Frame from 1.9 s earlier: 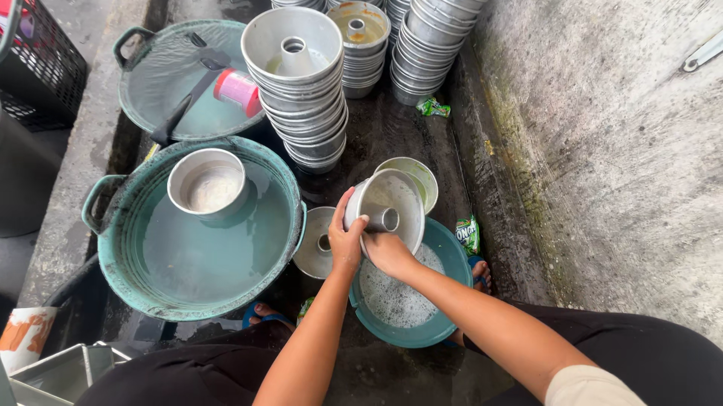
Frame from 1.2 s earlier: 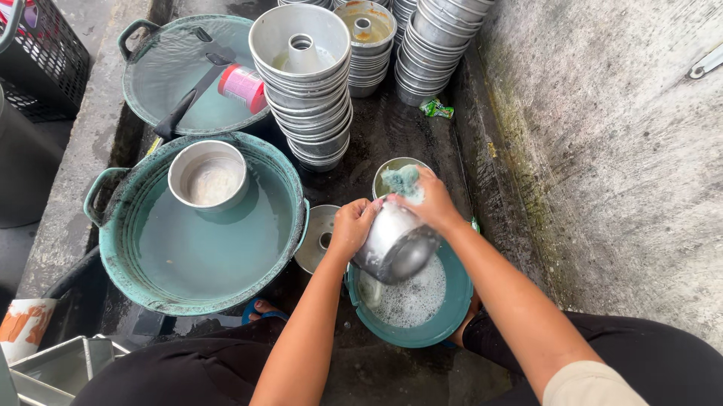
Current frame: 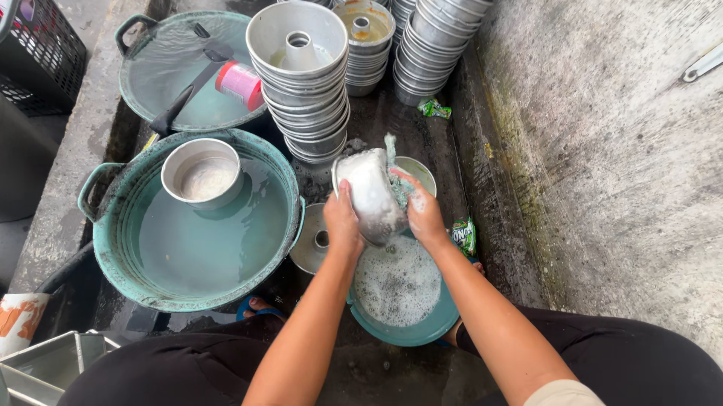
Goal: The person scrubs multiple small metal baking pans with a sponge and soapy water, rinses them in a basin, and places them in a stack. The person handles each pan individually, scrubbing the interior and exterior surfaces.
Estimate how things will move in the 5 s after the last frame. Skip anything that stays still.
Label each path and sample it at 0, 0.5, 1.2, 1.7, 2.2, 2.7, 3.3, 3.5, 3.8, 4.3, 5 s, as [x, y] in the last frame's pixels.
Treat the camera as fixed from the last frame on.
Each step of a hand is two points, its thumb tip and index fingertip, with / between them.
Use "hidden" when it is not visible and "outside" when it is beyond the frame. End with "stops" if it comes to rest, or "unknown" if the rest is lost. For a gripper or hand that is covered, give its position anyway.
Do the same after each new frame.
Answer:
aluminium ring cake pan: [369, 196] [398, 210] [330, 166] [330, 168] [340, 191] [336, 186] stops
aluminium ring cake pan: [415, 178] [415, 178] [415, 178] [415, 178] [404, 185] [413, 182] [431, 108] [434, 101] [407, 191] [376, 222] [382, 257]
blue-green scrubbing sponge: [399, 184] [421, 226] hidden hidden [447, 210] [445, 222] [419, 176] [422, 179] [450, 252] [386, 311] hidden
left hand: [351, 184]/[365, 184] [402, 217]/[392, 211] [372, 214]/[368, 211] [349, 242]/[356, 234] [357, 252]/[354, 232] [379, 196]/[376, 192] [422, 201]/[411, 191] [417, 186]/[417, 185] [357, 206]/[368, 202] [358, 234]/[326, 192] [365, 214]/[349, 197]
right hand: [408, 187]/[397, 169] [415, 195]/[394, 199] [335, 218]/[338, 205] [359, 200]/[362, 195] [440, 215]/[459, 203] [438, 231]/[456, 225] [430, 189]/[432, 159] [431, 192]/[439, 163] [439, 227]/[438, 226] [363, 291]/[366, 296] [362, 238]/[361, 227]

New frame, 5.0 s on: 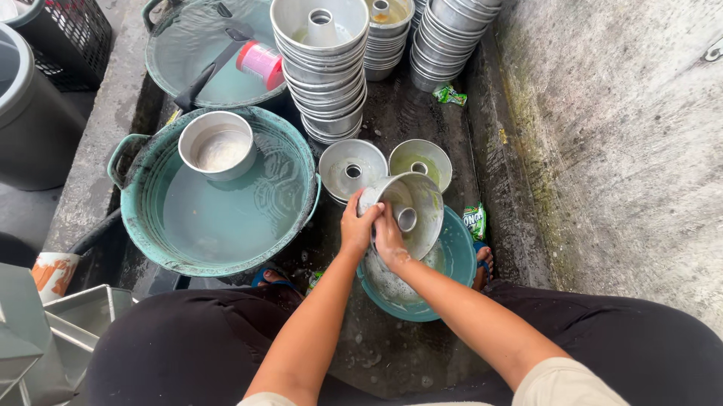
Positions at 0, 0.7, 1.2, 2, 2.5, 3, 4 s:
aluminium ring cake pan: [402, 217] [393, 208] [385, 210] [373, 211] [376, 197] [387, 199] [374, 187]
left hand: [377, 197]/[362, 181] [366, 204]/[349, 189] [359, 200]/[347, 187] [350, 200]/[344, 184] [364, 201]/[344, 176] [392, 202]/[356, 173] [343, 182]/[333, 165]
right hand: [373, 222]/[372, 212] [364, 244]/[364, 232] [361, 246]/[357, 232] [369, 250]/[370, 234] [367, 213]/[370, 204] [384, 193]/[382, 183] [349, 203]/[346, 188]

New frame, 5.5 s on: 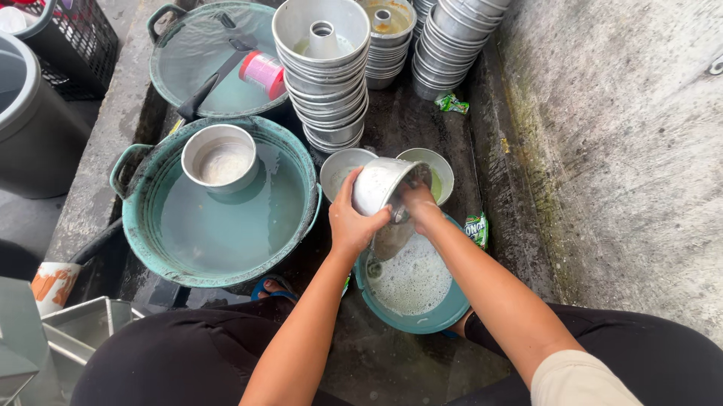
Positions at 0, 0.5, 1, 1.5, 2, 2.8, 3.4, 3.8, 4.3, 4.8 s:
aluminium ring cake pan: [390, 203] [394, 200] [398, 200] [399, 201] [391, 198] [390, 198] [383, 198] [393, 202] [389, 227] [398, 205]
blue-green scrubbing sponge: [402, 205] [412, 202] [416, 202] [412, 208] [406, 194] [415, 190] [397, 222] [391, 214] [383, 204] [374, 193]
left hand: [384, 207]/[357, 167] [382, 211]/[359, 164] [384, 218]/[366, 166] [388, 216]/[366, 166] [383, 211]/[362, 164] [379, 205]/[356, 164] [371, 200]/[347, 167] [362, 203]/[349, 184] [366, 209]/[361, 189] [365, 204]/[353, 179]
right hand: [397, 185]/[396, 177] [404, 188]/[403, 178] [406, 190]/[415, 175] [408, 186]/[405, 177] [401, 188]/[402, 179] [402, 185]/[403, 182] [392, 196]/[388, 192] [365, 210]/[365, 193] [392, 214]/[380, 189] [364, 202]/[360, 194]

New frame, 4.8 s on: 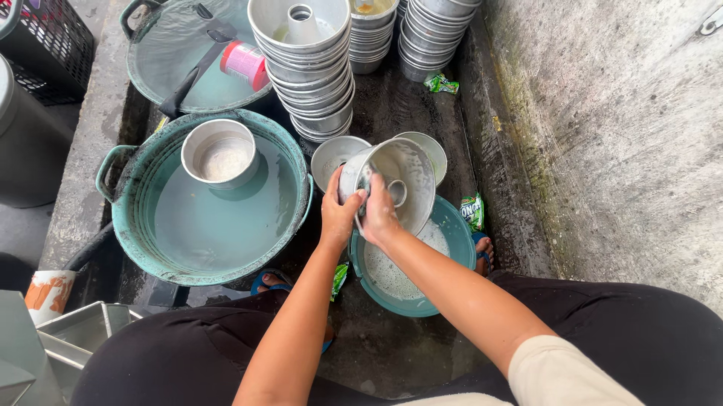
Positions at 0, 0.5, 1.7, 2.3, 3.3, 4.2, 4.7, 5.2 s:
aluminium ring cake pan: [391, 191] [390, 213] [383, 177] [362, 177] [344, 162] [348, 166] stops
aluminium ring cake pan: [424, 156] [424, 156] [424, 156] [424, 156] [424, 156] [425, 166] [425, 169] [450, 128]
blue-green scrubbing sponge: [366, 180] hidden [344, 181] [422, 175] [435, 201] [443, 245] [443, 250] [456, 165]
left hand: [357, 192]/[343, 168] [354, 191]/[354, 177] [377, 176]/[373, 185] [324, 175]/[331, 166] [363, 201]/[366, 192] [386, 185]/[382, 172] [387, 176]/[386, 171] [418, 183]/[414, 171]
right hand: [356, 190]/[352, 183] [390, 209]/[379, 183] [371, 180]/[380, 170] [410, 166]/[409, 159] [433, 179]/[426, 180] [442, 212]/[451, 211] [444, 218]/[456, 220] [452, 173]/[460, 164]

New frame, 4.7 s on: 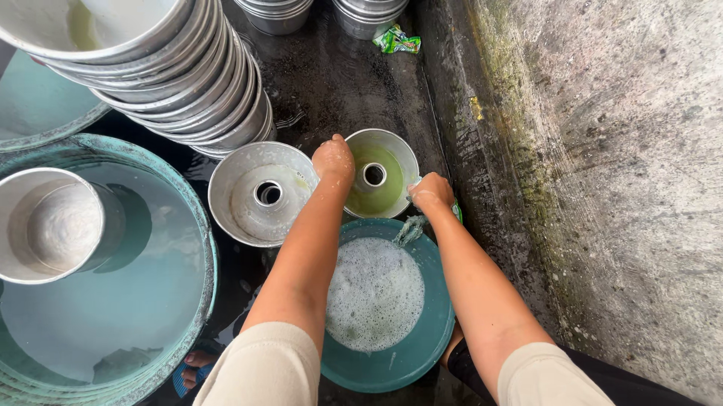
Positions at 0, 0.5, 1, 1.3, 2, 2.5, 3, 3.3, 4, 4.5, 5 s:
aluminium ring cake pan: [375, 174] [401, 139] [377, 167] [323, 234] [298, 336] [285, 326] [315, 310] [315, 294] [340, 304] [319, 302] [324, 279]
blue-green scrubbing sponge: [412, 224] [418, 138] [440, 133] [396, 243] [385, 256] [377, 266] [341, 254] [323, 271] [323, 273] [323, 275] [322, 248]
left hand: [339, 148]/[336, 141] [376, 153]/[370, 137] [340, 157]/[356, 150] [307, 191]/[286, 168] [328, 258]/[277, 200] [323, 238]/[273, 193] [332, 222]/[295, 191] [316, 214]/[291, 195] [327, 228]/[302, 204] [320, 230]/[298, 201] [315, 225]/[286, 199]
right hand: [410, 188]/[424, 188] [415, 149]/[423, 135] [413, 154]/[424, 138] [383, 212]/[394, 209] [360, 281]/[360, 254] [360, 260]/[370, 240] [329, 261]/[328, 244] [318, 280]/[315, 250] [321, 267]/[320, 236] [329, 275]/[311, 256] [322, 260]/[324, 249]

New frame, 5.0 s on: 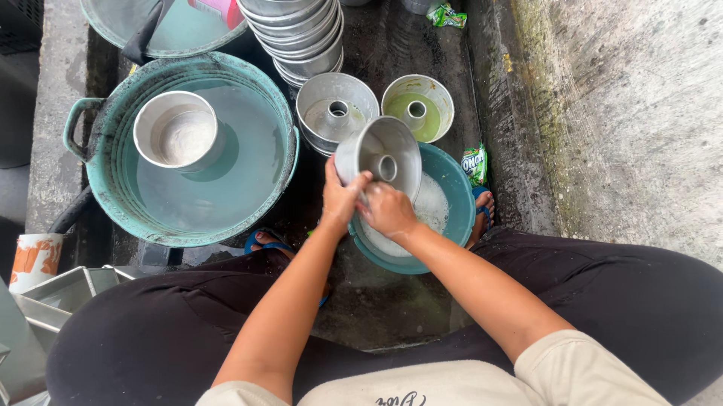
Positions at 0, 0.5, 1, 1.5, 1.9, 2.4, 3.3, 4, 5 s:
aluminium ring cake pan: [382, 165] [392, 198] [381, 174] [386, 189] [392, 189] [392, 192] [396, 200] [407, 162] [398, 169]
blue-green scrubbing sponge: [364, 200] [419, 159] [394, 152] hidden hidden hidden hidden [374, 145] [372, 210]
left hand: [362, 172]/[340, 152] [365, 177]/[359, 159] [375, 173]/[347, 142] [389, 182]/[362, 149] [390, 181]/[365, 149] [389, 176]/[367, 150] [391, 183]/[375, 157] [369, 170]/[355, 151] [373, 165]/[356, 133]
right hand: [363, 210]/[365, 201] [391, 191]/[375, 167] [397, 146]/[383, 153] [381, 191]/[383, 165] [385, 194]/[383, 171] [384, 201]/[379, 186] [380, 187]/[377, 176] [378, 147]/[363, 153] [374, 213]/[365, 186]

